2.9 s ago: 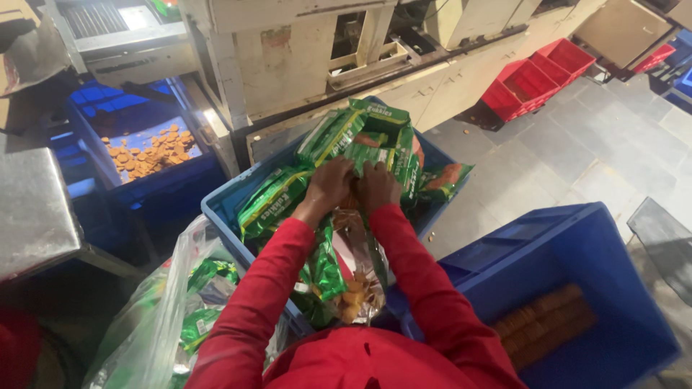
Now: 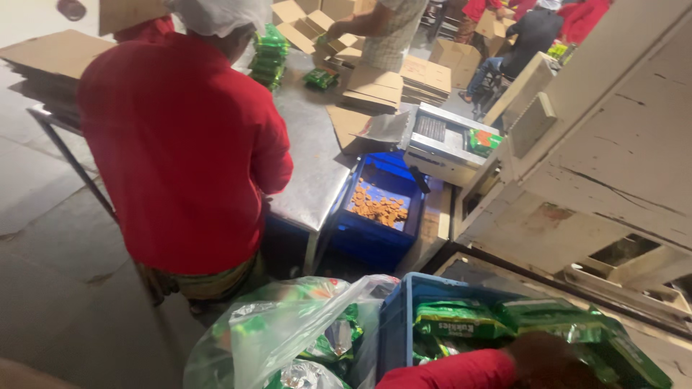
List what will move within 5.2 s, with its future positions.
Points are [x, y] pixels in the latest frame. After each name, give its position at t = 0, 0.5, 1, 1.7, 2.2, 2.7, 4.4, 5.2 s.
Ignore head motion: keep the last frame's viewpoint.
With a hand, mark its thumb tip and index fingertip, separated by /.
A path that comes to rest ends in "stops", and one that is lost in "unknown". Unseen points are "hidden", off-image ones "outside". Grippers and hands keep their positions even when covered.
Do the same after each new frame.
left hand: [601, 363]/[593, 358] [612, 376]/[600, 370] [622, 365]/[615, 364] [622, 350]/[617, 351] [615, 345]/[604, 349] outside outside outside

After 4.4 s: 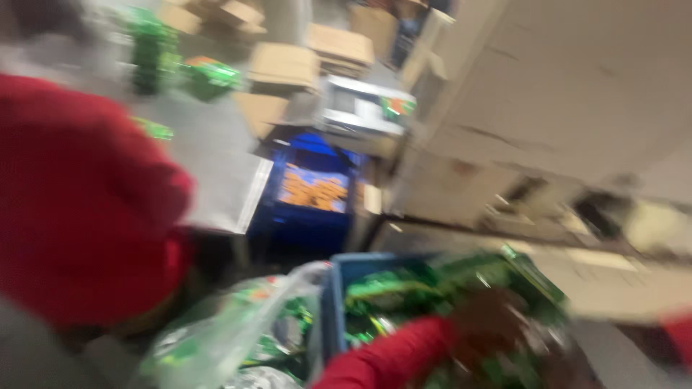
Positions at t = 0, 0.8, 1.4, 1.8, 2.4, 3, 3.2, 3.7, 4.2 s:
green foil cookie packet: [512, 337] [483, 351] [474, 352] [480, 354] [490, 341] [485, 341] [484, 342] stops
left hand: [521, 337]/[537, 314] [458, 377]/[468, 367] [444, 362]/[444, 320] [441, 355]/[445, 330] [459, 353]/[449, 323] [463, 337]/[451, 316] [468, 353]/[467, 324] [473, 368]/[484, 334] [477, 370]/[478, 342]
right hand: [544, 344]/[571, 344] [483, 374]/[494, 354] outside/[496, 382] [494, 388]/[503, 380] [495, 358]/[502, 360] [482, 359]/[493, 362] [481, 362]/[490, 359] [476, 358]/[491, 348] [482, 350]/[485, 347]

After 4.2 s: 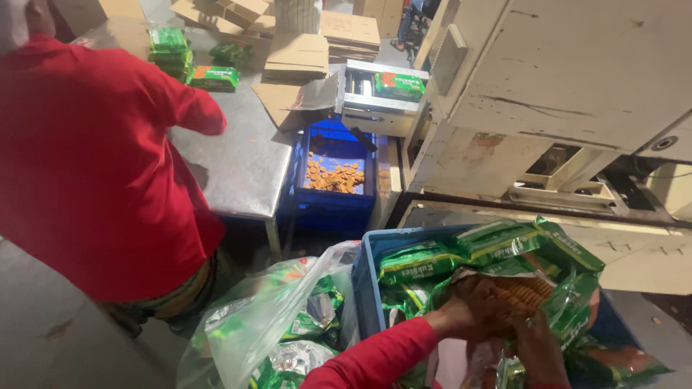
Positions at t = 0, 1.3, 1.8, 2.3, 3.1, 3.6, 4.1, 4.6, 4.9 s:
stack of round cookies: [500, 316] [534, 343] outside outside outside outside outside outside outside
left hand: [512, 331]/[512, 306] [478, 301]/[500, 311] outside outside outside outside outside [520, 372]/[529, 365] [485, 325]/[488, 316]
right hand: [516, 314]/[519, 313] [530, 371]/[528, 344] outside outside outside outside outside outside outside

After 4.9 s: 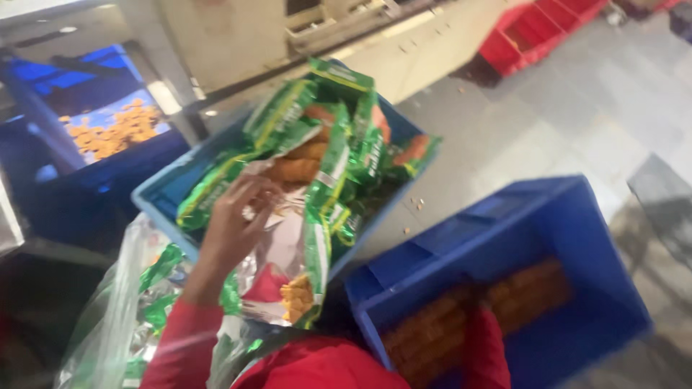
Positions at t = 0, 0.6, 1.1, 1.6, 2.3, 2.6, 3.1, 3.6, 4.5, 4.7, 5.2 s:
green foil cookie packet: [297, 182] [297, 171] [307, 165] [313, 168] [315, 166] [314, 162] [318, 164] [308, 176] [298, 168] stops
stack of round cookies: [294, 172] [294, 172] [293, 169] [301, 173] [306, 169] [308, 170] [303, 169] [285, 165] [421, 280] [431, 304] [500, 293]
left hand: [273, 204]/[273, 193] [322, 171]/[288, 148] [324, 174]/[292, 145] [332, 186]/[299, 140] [333, 170]/[297, 138] [338, 174]/[297, 137] [330, 174]/[305, 146] [271, 150]/[296, 150] [411, 291]/[417, 262] [418, 317]/[429, 283] [434, 315]/[444, 270]
right hand: [492, 282]/[504, 272] [325, 173]/[354, 142] [338, 158]/[355, 119] [347, 169]/[367, 139] [343, 161]/[364, 146] [341, 165]/[360, 143] [345, 178]/[366, 154] [336, 185]/[345, 161] [423, 291]/[416, 253] [431, 318]/[420, 271] [486, 310]/[492, 282]

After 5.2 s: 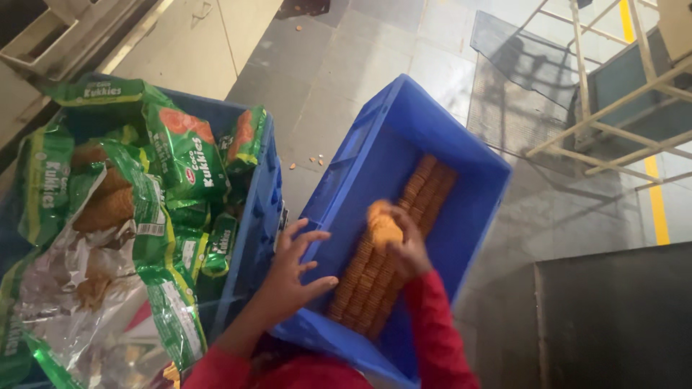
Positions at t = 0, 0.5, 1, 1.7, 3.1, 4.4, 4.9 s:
green foil cookie packet: [114, 229] [114, 229] [114, 229] [114, 229] [114, 229] [156, 202] [115, 227]
stack of round cookies: [383, 225] [389, 205] [389, 204] [388, 203] hidden [388, 198] [388, 198]
single round cookie: hidden hidden hidden hidden hidden [169, 211] [194, 229]
left hand: [334, 284]/[325, 237] [259, 291]/[246, 258] [259, 294]/[245, 257] [263, 288]/[257, 263] [90, 275]/[80, 262] [178, 210]/[175, 205] [153, 256]/[149, 236]
right hand: [383, 243]/[380, 213] [379, 225]/[384, 191] [388, 227]/[378, 184] [380, 218]/[378, 195] [358, 171]/[353, 167] [206, 200]/[204, 156] [215, 228]/[213, 213]

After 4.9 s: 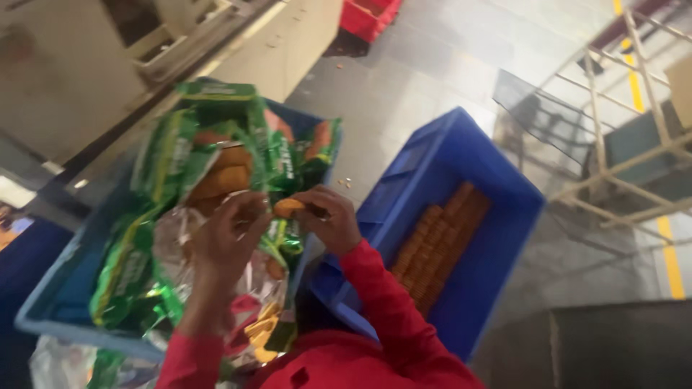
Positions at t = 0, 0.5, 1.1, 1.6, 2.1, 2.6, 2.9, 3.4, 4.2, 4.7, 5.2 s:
single round cookie: [288, 206] [453, 211] hidden hidden hidden hidden hidden hidden hidden hidden hidden
stack of round cookies: [222, 182] [222, 182] [222, 182] [226, 175] [229, 172] [231, 173] [220, 186] [330, 261] [445, 214] [443, 198] [444, 196]
left hand: [263, 220]/[259, 204] [214, 205]/[204, 199] [236, 202]/[200, 185] [247, 183]/[192, 159] [253, 176]/[201, 154] [255, 173]/[200, 155] [241, 202]/[213, 178] [345, 285]/[314, 234] [351, 291]/[325, 240] [301, 295]/[292, 275] [315, 296]/[308, 268]
right hand: [305, 208]/[304, 196] [455, 205]/[458, 204] [452, 198]/[458, 196] [404, 206]/[409, 193] [417, 218]/[417, 207] [413, 217]/[413, 206] [385, 212]/[385, 196] [352, 284]/[315, 230] [430, 221]/[445, 195] [437, 191]/[451, 178] [430, 198]/[446, 170]

